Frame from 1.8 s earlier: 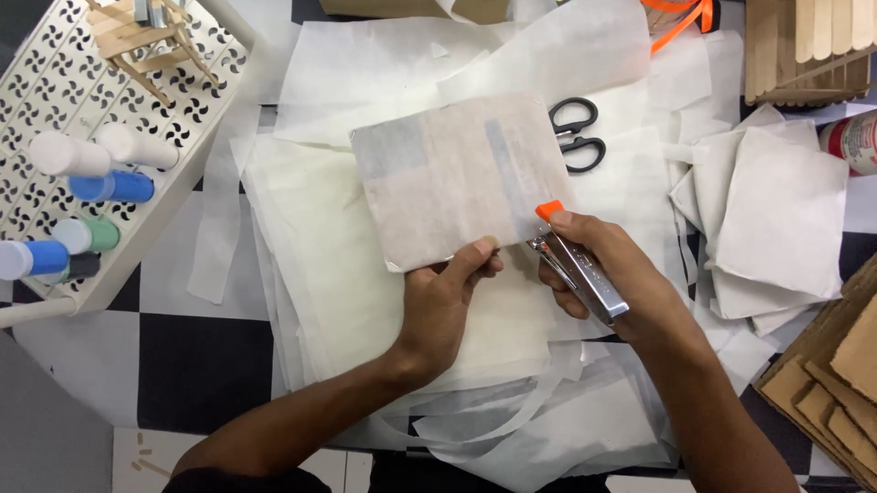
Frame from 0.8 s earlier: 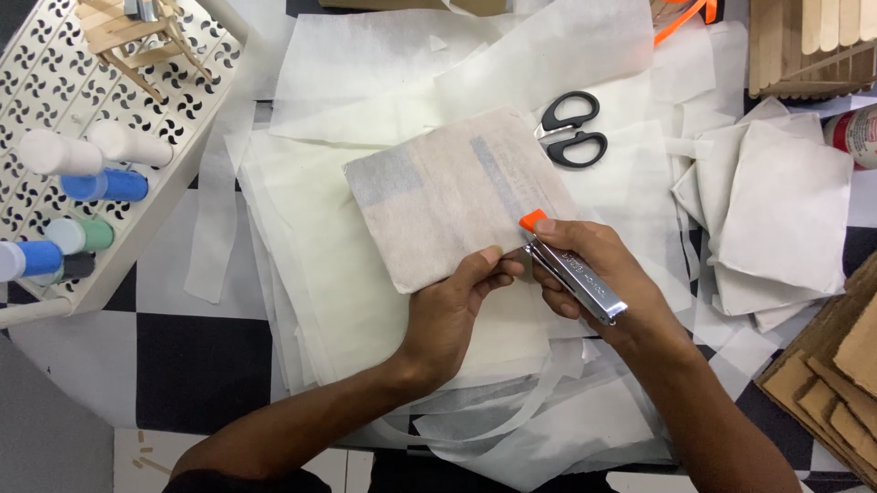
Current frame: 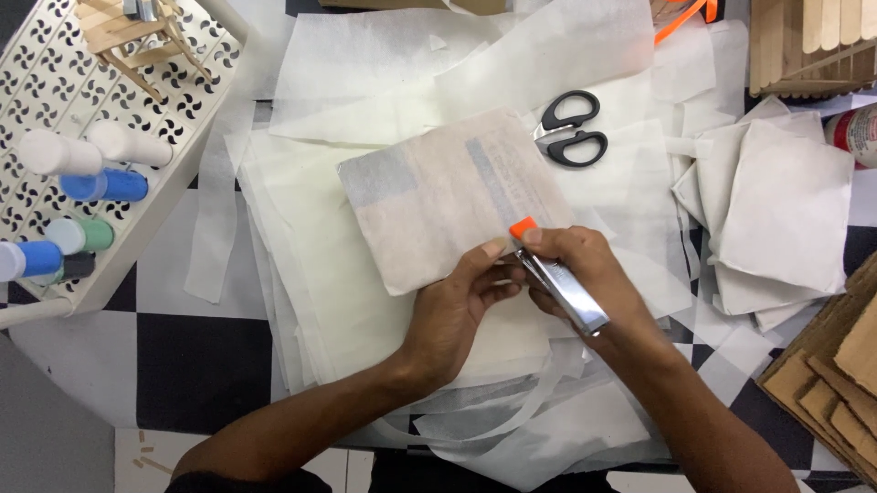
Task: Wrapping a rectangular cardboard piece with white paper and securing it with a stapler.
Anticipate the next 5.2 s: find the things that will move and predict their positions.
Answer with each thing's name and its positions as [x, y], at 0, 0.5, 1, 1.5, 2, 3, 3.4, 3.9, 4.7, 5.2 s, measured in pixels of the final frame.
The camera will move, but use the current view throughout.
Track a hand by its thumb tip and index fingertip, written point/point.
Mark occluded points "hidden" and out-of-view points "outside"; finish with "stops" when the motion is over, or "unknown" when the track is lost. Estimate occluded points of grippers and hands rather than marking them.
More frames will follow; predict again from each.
cardboard piece wrapped in white paper: [452, 200] [442, 207] [446, 206] [444, 204] [417, 192] [421, 179] [428, 178] [418, 179] [436, 196] [442, 202]
metal stapler with orange tip: [559, 279] [539, 295] [543, 297] [549, 280] [562, 273] [592, 233] [596, 235] [551, 277] [569, 278] [568, 278]
left hand: [495, 244]/[520, 249] [500, 241]/[520, 262] [494, 240]/[518, 263] [484, 237]/[508, 265] [468, 224]/[487, 245] [483, 237]/[502, 250] [501, 244]/[508, 245] [492, 235]/[498, 237] [516, 248]/[514, 256] [503, 248]/[510, 255]
right hand: [521, 236]/[530, 272] [499, 255]/[510, 292] [502, 257]/[512, 289] [515, 231]/[501, 269] [541, 219]/[518, 263] [527, 232]/[553, 204] [526, 231]/[557, 206] [528, 236]/[512, 252] [530, 228]/[526, 263] [531, 226]/[533, 265]

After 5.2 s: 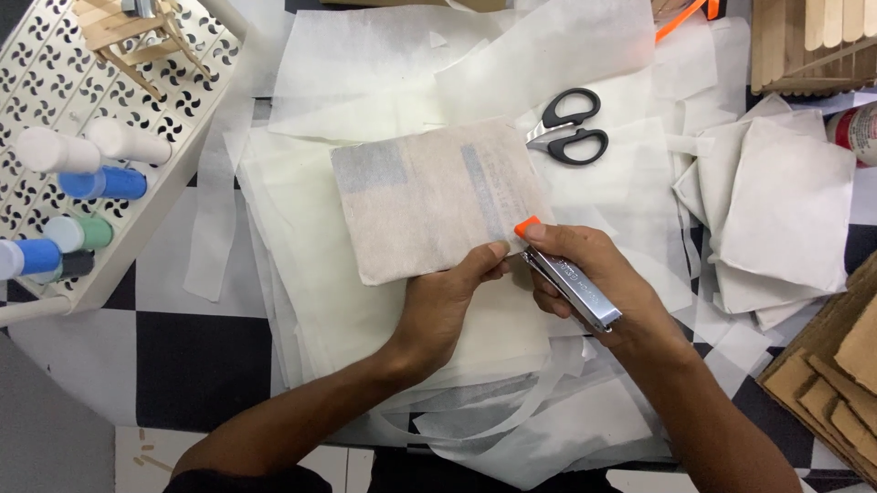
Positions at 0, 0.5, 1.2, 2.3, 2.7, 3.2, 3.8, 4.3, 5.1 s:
cardboard piece wrapped in white paper: [441, 200] [443, 201] [442, 198] [397, 179] [394, 178] [396, 173] [402, 196] [481, 286] [400, 194]
metal stapler with orange tip: [567, 277] [562, 284] [551, 301] [575, 265] [582, 238] [571, 233] stops
left hand: [502, 246]/[509, 253] [502, 236]/[519, 245] [506, 242]/[519, 255] [478, 225]/[499, 236] [483, 234]/[498, 241] [479, 232]/[491, 246] [492, 246]/[496, 259] [506, 269]/[516, 229] [484, 251]/[500, 276]
right hand: [530, 225]/[533, 263] [520, 238]/[527, 269] [505, 255]/[505, 274] [538, 225]/[543, 235] [532, 224]/[574, 198] [525, 233]/[550, 177] [514, 237]/[520, 240] [516, 240]/[517, 248] [517, 239]/[516, 250]

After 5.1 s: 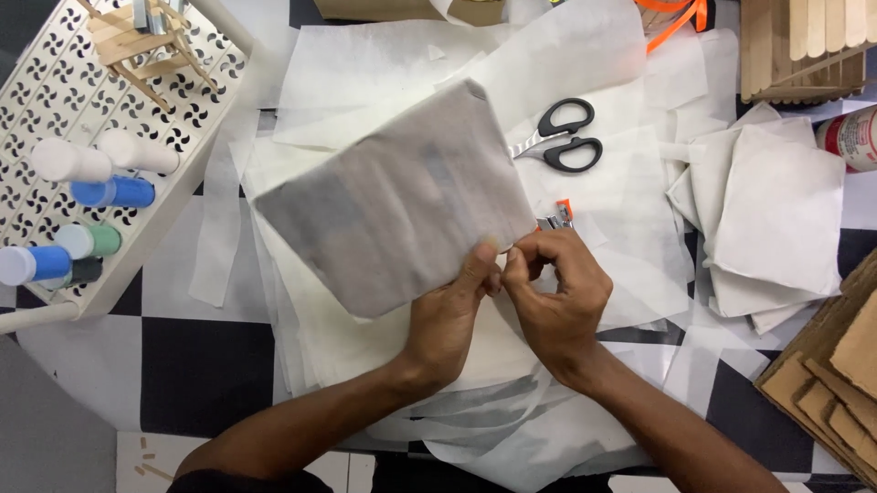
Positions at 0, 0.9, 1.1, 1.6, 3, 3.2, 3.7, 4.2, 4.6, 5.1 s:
cardboard piece wrapped in white paper: [401, 201] [394, 201] [407, 212] [439, 248] [502, 350] [474, 336] [515, 301] [518, 319] [526, 334] [524, 318]
left hand: [483, 256]/[500, 281] [482, 248]/[486, 278] [483, 247]/[484, 281] [508, 254]/[507, 283] [520, 269]/[532, 240] [505, 253]/[497, 184] [523, 252]/[532, 224] [516, 251]/[525, 225] [506, 246]/[516, 240] [509, 240]/[523, 225]
right hand: [516, 244]/[515, 254] [503, 249]/[502, 246] [510, 243]/[512, 240] [518, 245]/[517, 243] [572, 232]/[542, 225] [556, 243]/[536, 223] [549, 224]/[534, 206] [527, 231]/[526, 224] [520, 240]/[518, 234] [527, 230]/[530, 221]

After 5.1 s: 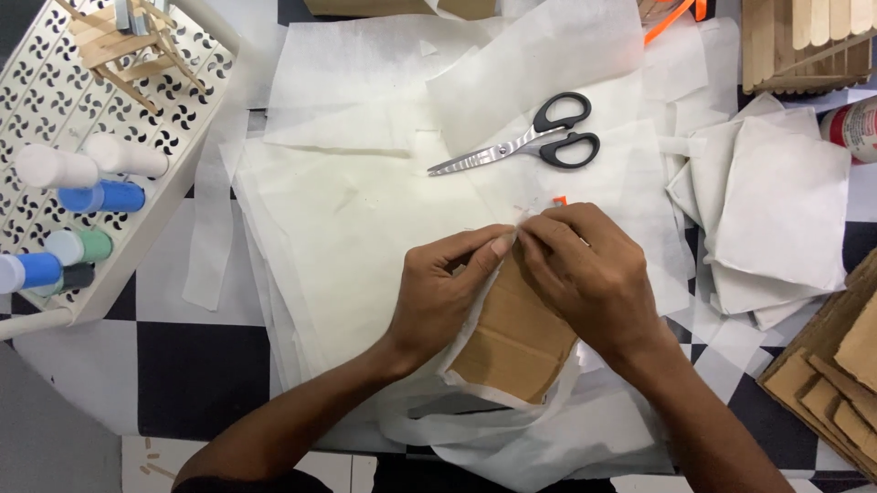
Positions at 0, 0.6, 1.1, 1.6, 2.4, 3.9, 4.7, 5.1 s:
cardboard piece wrapped in white paper: [518, 319] [534, 329] [526, 340] [536, 311] [539, 312] [526, 332] [525, 304] [493, 290]
left hand: [501, 239]/[516, 223] [506, 250]/[516, 224] [503, 259]/[513, 243] [497, 249]/[506, 245] [509, 264]/[510, 242] [510, 269]/[511, 253] [503, 262]/[503, 235] [492, 229]/[514, 205]
right hand: [520, 229]/[523, 220] [523, 236]/[519, 230] [516, 244]/[514, 245] [527, 230]/[528, 195] [526, 234]/[535, 237] [530, 242]/[532, 254] [539, 238]/[553, 198] [583, 228]/[575, 210]

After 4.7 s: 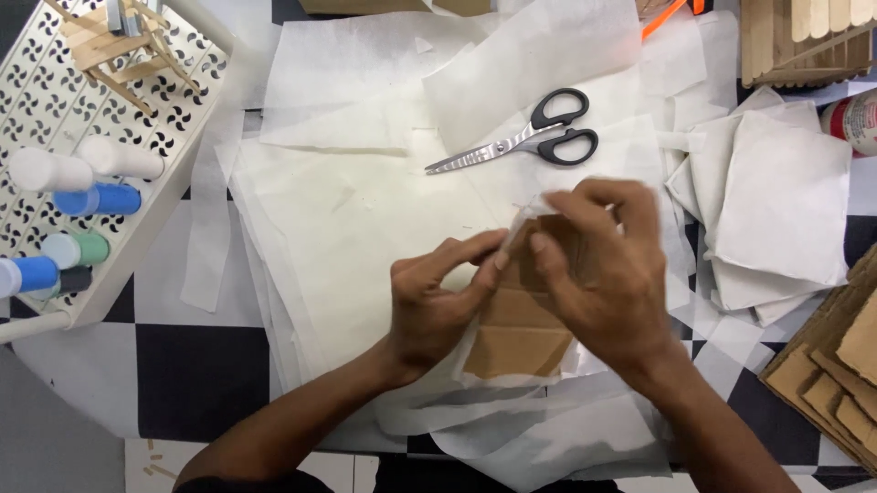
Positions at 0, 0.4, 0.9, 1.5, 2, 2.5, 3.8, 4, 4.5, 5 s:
cardboard piece wrapped in white paper: [526, 301] [493, 288] [535, 327] [493, 238] [494, 242] [496, 251] [490, 249] [485, 240] stops
left hand: [503, 259]/[504, 233] [492, 226]/[514, 202] [525, 266]/[517, 196] [486, 218]/[419, 147] [488, 222]/[426, 149] [487, 222]/[431, 150] [477, 215]/[424, 142] [479, 216]/[422, 144] stops
right hand: [540, 235]/[553, 195] [584, 224]/[576, 206] [598, 224]/[579, 216] [598, 182]/[593, 187] [596, 194]/[587, 202] [583, 203]/[582, 204] [583, 200]/[563, 191] [582, 194]/[556, 203] [585, 194]/[564, 189] [585, 181]/[574, 198]

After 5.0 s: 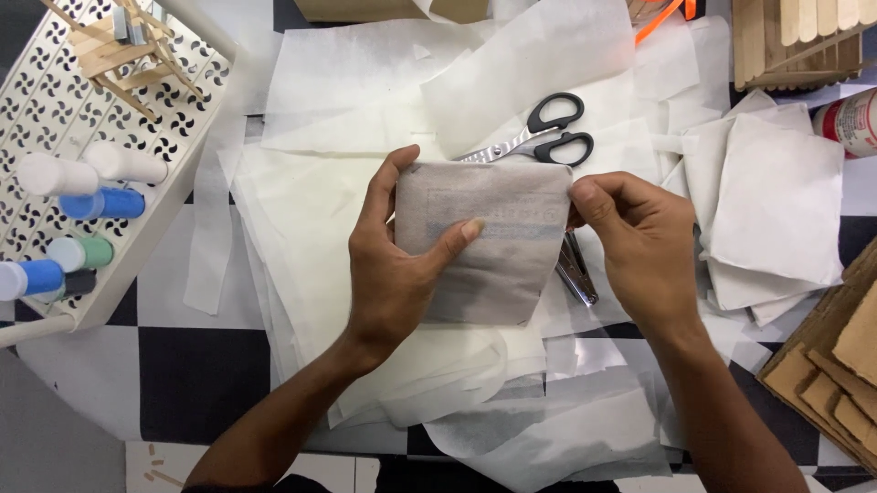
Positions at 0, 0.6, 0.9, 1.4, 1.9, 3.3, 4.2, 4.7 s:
cardboard piece wrapped in white paper: [480, 241] [471, 239] [475, 246] [526, 120] [492, 110] [503, 118] [463, 127] [442, 123]
metal stapler with orange tip: [573, 266] [573, 266] [573, 266] [573, 266] [573, 266] [573, 266] [573, 266] [527, 270]
left hand: [476, 225]/[417, 154] [469, 217]/[408, 140] [473, 221]/[416, 141] [489, 292]/[472, 241] [476, 232]/[488, 240] [483, 225]/[483, 213] [484, 218]/[461, 198] [467, 214]/[437, 180]
right hand: [576, 185]/[566, 201] [570, 200]/[573, 197] [554, 216]/[562, 223] [622, 175]/[637, 197] [585, 188]/[582, 195] [543, 218]/[548, 217] [533, 208]/[529, 234] [539, 234]/[545, 195]

